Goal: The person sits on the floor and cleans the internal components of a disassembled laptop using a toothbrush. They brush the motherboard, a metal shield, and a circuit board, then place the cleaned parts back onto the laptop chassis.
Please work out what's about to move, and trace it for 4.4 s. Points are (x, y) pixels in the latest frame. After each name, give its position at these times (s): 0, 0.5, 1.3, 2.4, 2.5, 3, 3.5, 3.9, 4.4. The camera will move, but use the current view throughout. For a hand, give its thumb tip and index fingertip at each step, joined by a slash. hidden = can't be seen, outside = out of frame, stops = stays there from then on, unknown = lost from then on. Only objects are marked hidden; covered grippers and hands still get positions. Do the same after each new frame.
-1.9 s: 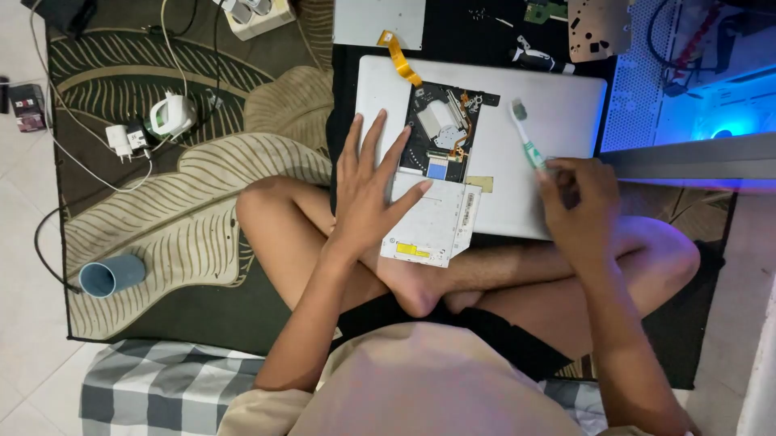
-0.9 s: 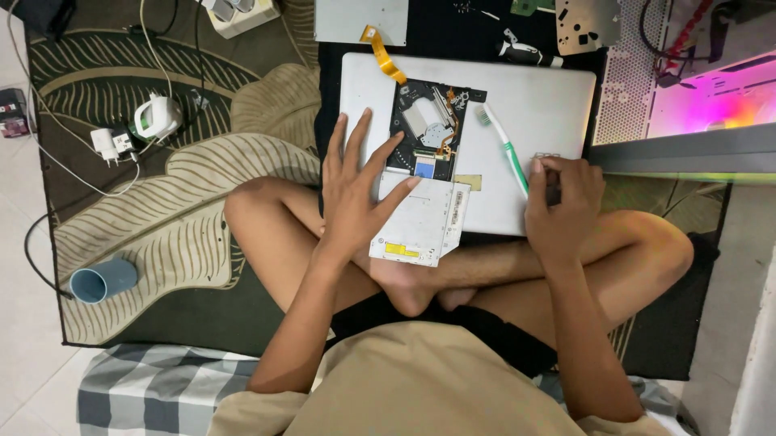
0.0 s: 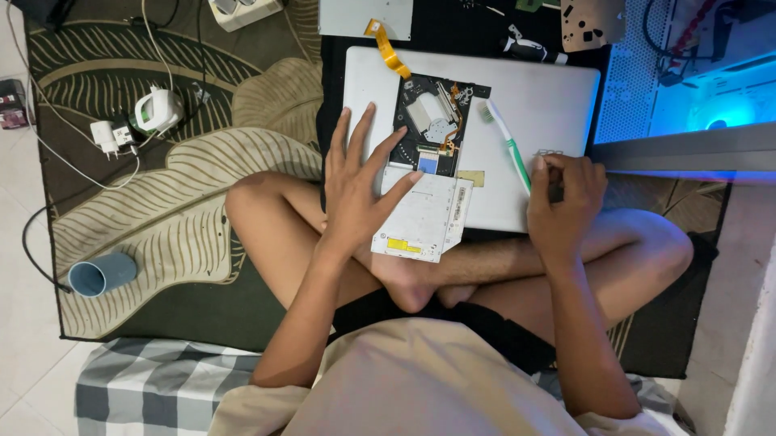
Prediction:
left hand: (420, 175)/(406, 132) (416, 174)/(392, 125) (410, 173)/(389, 123) (410, 172)/(403, 129) (410, 171)/(403, 132) (409, 175)/(410, 148) (419, 156)/(416, 151) (418, 152)/(417, 152) (422, 154)/(411, 143)
right hand: (544, 157)/(543, 161) (459, 91)/(464, 81) (425, 96)/(415, 87) (445, 128)/(423, 116) (449, 127)/(427, 114) (440, 146)/(434, 119) (436, 138)/(436, 112) (439, 140)/(444, 109) (439, 142)/(446, 109)

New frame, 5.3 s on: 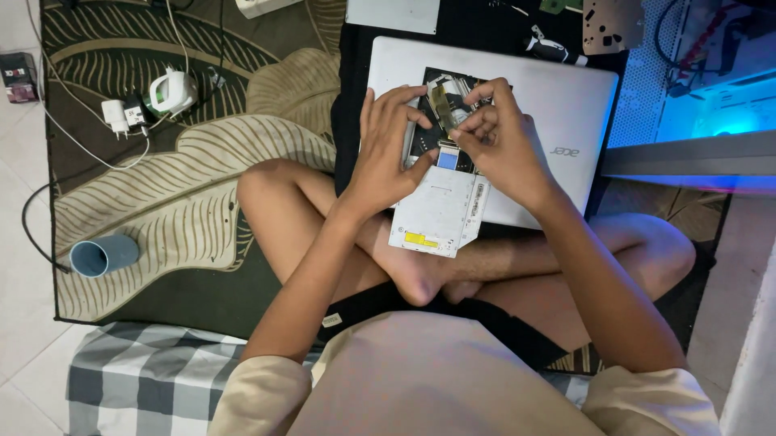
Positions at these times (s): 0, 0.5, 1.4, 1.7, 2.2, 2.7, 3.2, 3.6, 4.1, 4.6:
right hand: (452, 135)/(468, 106) (453, 137)/(467, 108) (461, 142)/(457, 116) (458, 142)/(453, 113) (457, 138)/(448, 105) (463, 136)/(451, 108) (457, 142)/(451, 115) (456, 144)/(451, 114) (451, 148)/(449, 133) (451, 145)/(451, 115)

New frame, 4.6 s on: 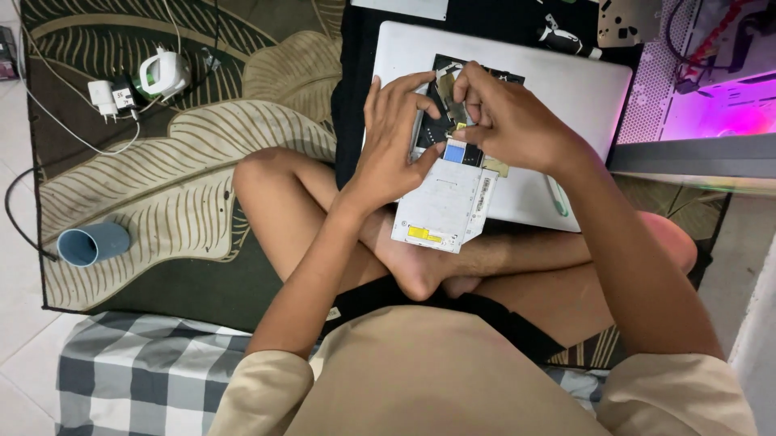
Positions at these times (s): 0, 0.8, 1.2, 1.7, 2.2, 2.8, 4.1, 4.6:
left hand: (443, 141)/(435, 119) (446, 140)/(431, 111) (445, 141)/(431, 110) (444, 122)/(436, 80) (445, 127)/(423, 59) (446, 124)/(428, 68) (446, 123)/(434, 73) (447, 123)/(438, 72)
right hand: (460, 138)/(461, 107) (461, 107)/(471, 102) (458, 107)/(461, 107) (499, 127)/(486, 98) (468, 119)/(459, 92) (470, 108)/(464, 71) (470, 123)/(467, 89) (470, 131)/(473, 97)

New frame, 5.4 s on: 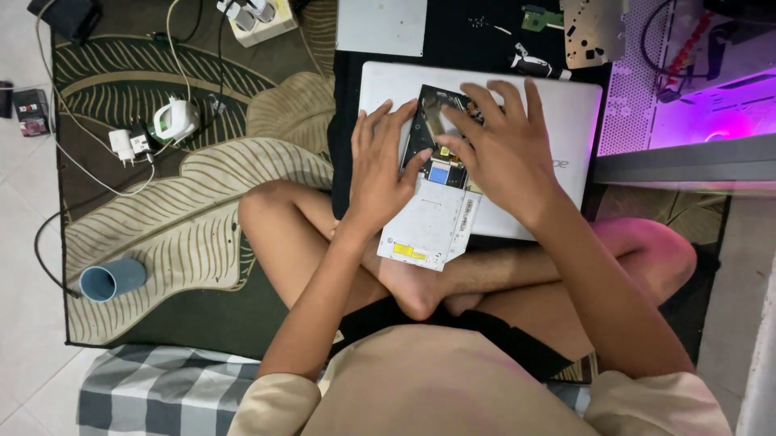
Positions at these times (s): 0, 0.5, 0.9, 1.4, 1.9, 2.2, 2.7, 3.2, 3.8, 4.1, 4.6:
green and white toothbrush: hidden hidden hidden hidden hidden (525, 160) (547, 138) (518, 149) (493, 120) (474, 119) (551, 131)
right hand: (441, 138)/(447, 114) (444, 158)/(450, 124) (445, 155)/(449, 121) (435, 138)/(444, 105) (445, 165)/(454, 131) (522, 196)/(553, 196) (552, 171)/(560, 152) (543, 177)/(521, 150) (524, 143)/(503, 125) (507, 129)/(479, 116) (572, 149)/(559, 129)

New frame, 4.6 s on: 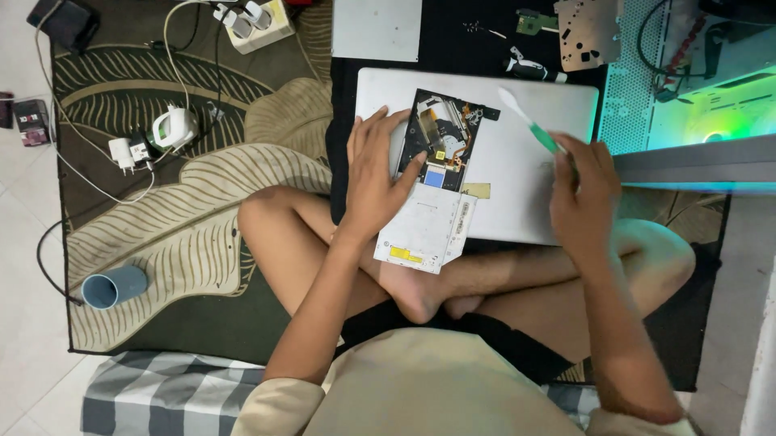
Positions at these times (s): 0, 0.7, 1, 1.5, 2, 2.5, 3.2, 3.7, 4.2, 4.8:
green and white toothbrush: (542, 136) (546, 171) (527, 181) stops
opened optical drive with ribbon cable: (433, 183) (435, 185) (435, 186) (428, 204) (446, 220) (457, 224) (458, 221) (462, 224) stops
left hand: (423, 155)/(407, 116) (369, 264)/(367, 283) (418, 270)/(420, 253) (404, 267)/(408, 281) (412, 285)/(410, 299) (409, 287)/(412, 289) (418, 288)/(422, 292) (421, 296)/(424, 297) (412, 290)/(413, 304) (421, 289)/(419, 303)
right hand: (564, 153)/(551, 134) (557, 190)/(561, 185) (545, 196)/(554, 192) (549, 197)/(560, 186) (537, 163)/(538, 136) (517, 178)/(520, 154) (466, 227)/(525, 182) (469, 221)/(506, 192) (468, 226)/(472, 200) (499, 182)/(503, 167)

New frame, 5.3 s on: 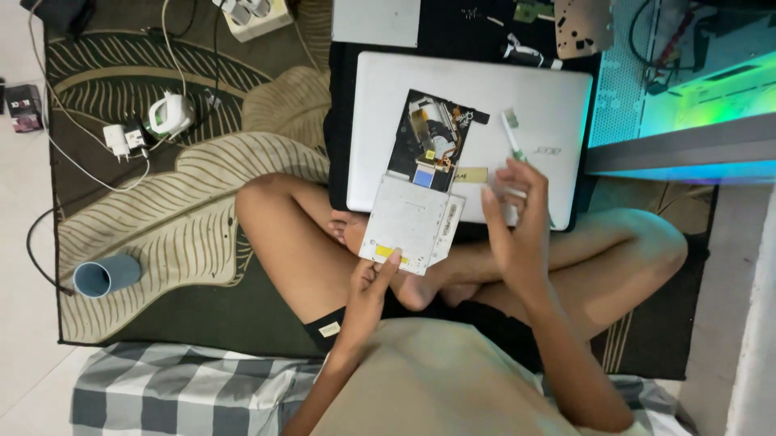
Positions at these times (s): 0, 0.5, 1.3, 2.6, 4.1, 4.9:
left hand: (401, 243)/(404, 258) (410, 286)/(423, 273) (352, 9)/(343, 20) (338, 126)/(298, 113) stops
right hand: (486, 188)/(512, 158) (577, 249)/(576, 243) (579, 237)/(579, 229) (398, 22)/(395, 21) (420, 28)/(402, 31) (430, 14)/(423, 19)

